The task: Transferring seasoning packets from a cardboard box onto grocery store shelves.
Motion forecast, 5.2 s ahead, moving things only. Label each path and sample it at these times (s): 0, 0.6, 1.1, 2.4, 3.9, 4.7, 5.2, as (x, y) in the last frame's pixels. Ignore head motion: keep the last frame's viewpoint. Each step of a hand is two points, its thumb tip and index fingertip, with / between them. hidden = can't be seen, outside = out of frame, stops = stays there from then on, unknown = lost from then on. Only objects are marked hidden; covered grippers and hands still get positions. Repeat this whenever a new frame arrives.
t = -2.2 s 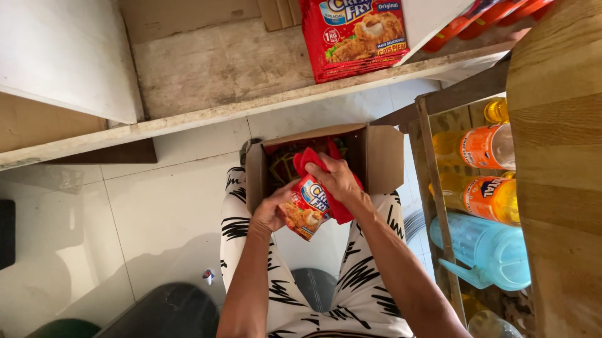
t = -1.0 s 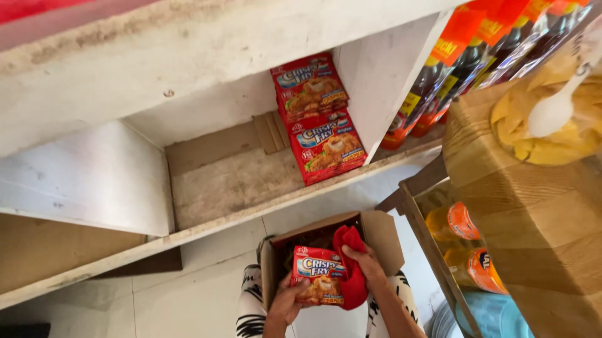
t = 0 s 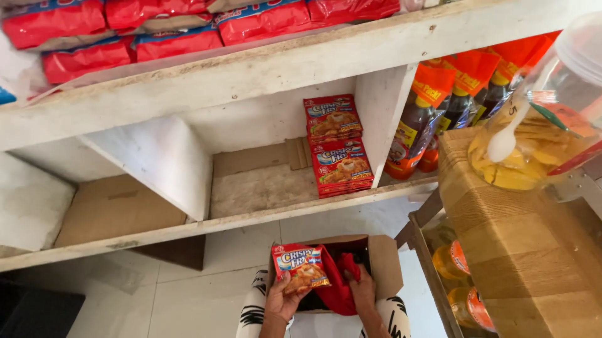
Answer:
red Crispy Fry seasoning packet: (301, 269) (304, 270) (313, 279) (327, 132) (329, 118) (324, 130) (324, 130)
left hand: (285, 273)/(292, 265) (292, 279)/(296, 269) (303, 296)/(299, 278) (316, 153)/(311, 132) (327, 160)/(324, 136) (336, 214)/(332, 188) (304, 282)/(291, 262)
right hand: (347, 273)/(349, 265) (337, 277)/(339, 265) (339, 290)/(337, 278) (346, 235)/(348, 216) (344, 199)/(345, 167) (340, 232)/(342, 205) (340, 275)/(342, 261)

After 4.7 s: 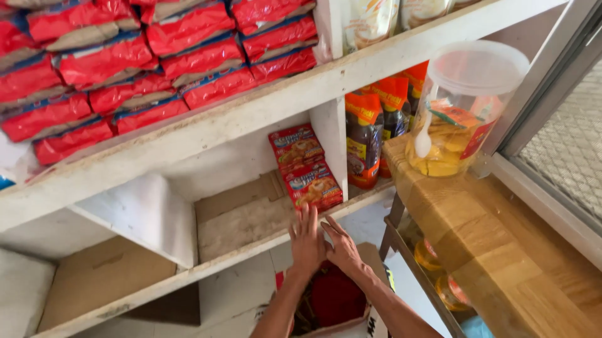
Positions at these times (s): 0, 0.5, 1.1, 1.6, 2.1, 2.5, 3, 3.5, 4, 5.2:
red Crispy Fry seasoning packet: hidden hidden hidden (340, 272) (344, 285) (342, 286) (336, 281) (313, 303) (313, 318) (309, 271)
red cloth: (336, 296) (336, 296) (333, 282) (311, 290) (317, 304) (317, 307) (320, 302) (333, 327) outside (335, 312)
left hand: (320, 232)/(311, 209) (307, 306)/(291, 289) (308, 305)/(300, 297) (302, 292)/(301, 291) (311, 300)/(307, 302) (312, 304)/(310, 302) (315, 303)/(306, 289) (301, 303)/(306, 290) (292, 322)/(296, 306) (299, 286)/(294, 275)
right hand: (327, 248)/(323, 222) (340, 291)/(339, 278) (334, 305)/(326, 291) (310, 310)/(308, 310) (344, 297)/(346, 302) (344, 295)/(346, 302) (341, 293)/(342, 285) (322, 312)/(321, 312) (330, 294)/(328, 293) (337, 276)/(336, 265)

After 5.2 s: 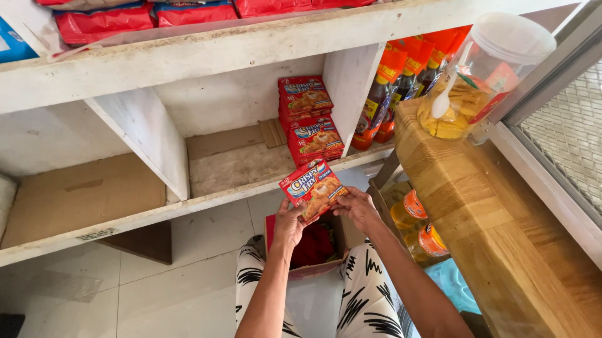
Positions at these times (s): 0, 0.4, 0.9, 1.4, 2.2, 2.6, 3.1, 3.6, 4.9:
red Crispy Fry seasoning packet: (313, 190) (318, 182) (319, 139) (320, 105) (312, 95) stops
left hand: (303, 200)/(298, 193) (314, 194)/(305, 179) (310, 180)/(289, 163) (315, 196)/(295, 181) (298, 114)/(301, 115) (294, 114)/(295, 116) (289, 113)/(294, 115) (290, 113)/(291, 116) (299, 120)/(291, 114)
right hand: (337, 196)/(336, 189) (333, 196)/(330, 192) (331, 153)/(334, 145) (325, 117)/(330, 110) (324, 120)/(327, 104) (315, 118)/(323, 104) (311, 126)/(321, 107) (309, 134)/(323, 110) (318, 146)/(320, 112)

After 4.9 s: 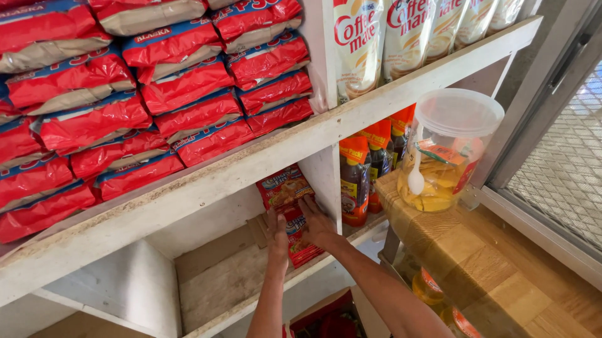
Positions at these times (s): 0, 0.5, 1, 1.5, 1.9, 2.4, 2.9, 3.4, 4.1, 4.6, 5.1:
red Crispy Fry seasoning packet: hidden hidden hidden hidden (327, 319) (327, 326) (332, 336) (337, 325) outside outside outside
red cloth: (337, 329) (337, 329) (337, 329) (322, 324) outside outside stops
left hand: (279, 215)/(271, 208) (284, 236)/(274, 225) (309, 331)/(303, 326) outside outside outside outside outside (299, 331)/(300, 322) (287, 337)/(301, 323) (301, 335)/(286, 322)
right hand: (306, 233)/(300, 198) (308, 234)/(302, 208) (334, 308)/(334, 294) outside/(320, 335) outside (333, 334)/outside outside (338, 325)/(337, 326) (332, 333)/(321, 328) (337, 315)/(325, 312) outside

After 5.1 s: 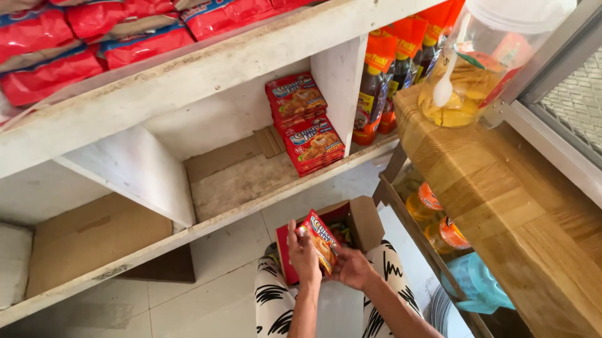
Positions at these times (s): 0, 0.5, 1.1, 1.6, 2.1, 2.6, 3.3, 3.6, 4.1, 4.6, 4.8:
red Crispy Fry seasoning packet: (319, 241) (320, 236) (330, 242) (316, 239) (315, 221) (309, 221) (324, 224) (324, 216) (327, 206) (316, 169) (312, 149)
left hand: (306, 233)/(293, 223) (308, 234)/(304, 231) (318, 264)/(321, 257) (297, 246)/(294, 235) (282, 226)/(286, 222) (274, 226)/(282, 216) (321, 246)/(319, 230) (311, 238)/(307, 222) (311, 229)/(301, 204) (310, 197)/(293, 168) (303, 174)/(288, 148)
right hand: (338, 245)/(329, 248) (333, 254)/(323, 246) (342, 238)/(340, 228) (344, 243)/(338, 234) (354, 231)/(351, 222) (349, 230)/(344, 221) (345, 225)/(340, 216) (349, 224)/(346, 216) (358, 219)/(355, 213) (349, 180)/(348, 171) (340, 161)/(336, 155)

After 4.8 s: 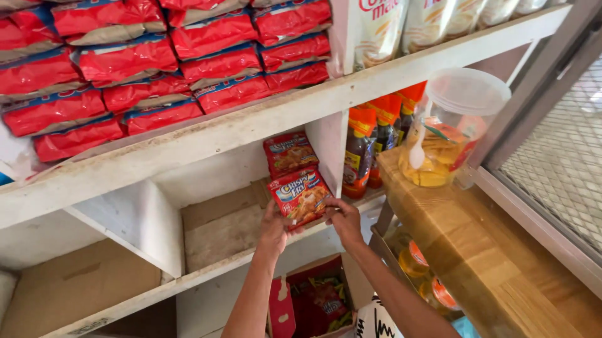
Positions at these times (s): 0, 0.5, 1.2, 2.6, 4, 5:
red Crispy Fry seasoning packet: (302, 197) (293, 160) (293, 151) (289, 151) (289, 151) hidden
red cloth: (307, 312) (307, 312) (307, 312) (307, 312) (307, 312) (292, 297)
left hand: (293, 221)/(280, 196) (284, 184)/(272, 162) (280, 178)/(280, 171) (318, 303)/(299, 286) (301, 310)/(288, 298) (295, 312)/(284, 286)
right hand: (329, 209)/(325, 203) (314, 184)/(312, 168) (302, 178)/(309, 157) (320, 251)/(316, 235) (325, 288)/(325, 288) (306, 307)/(298, 299)

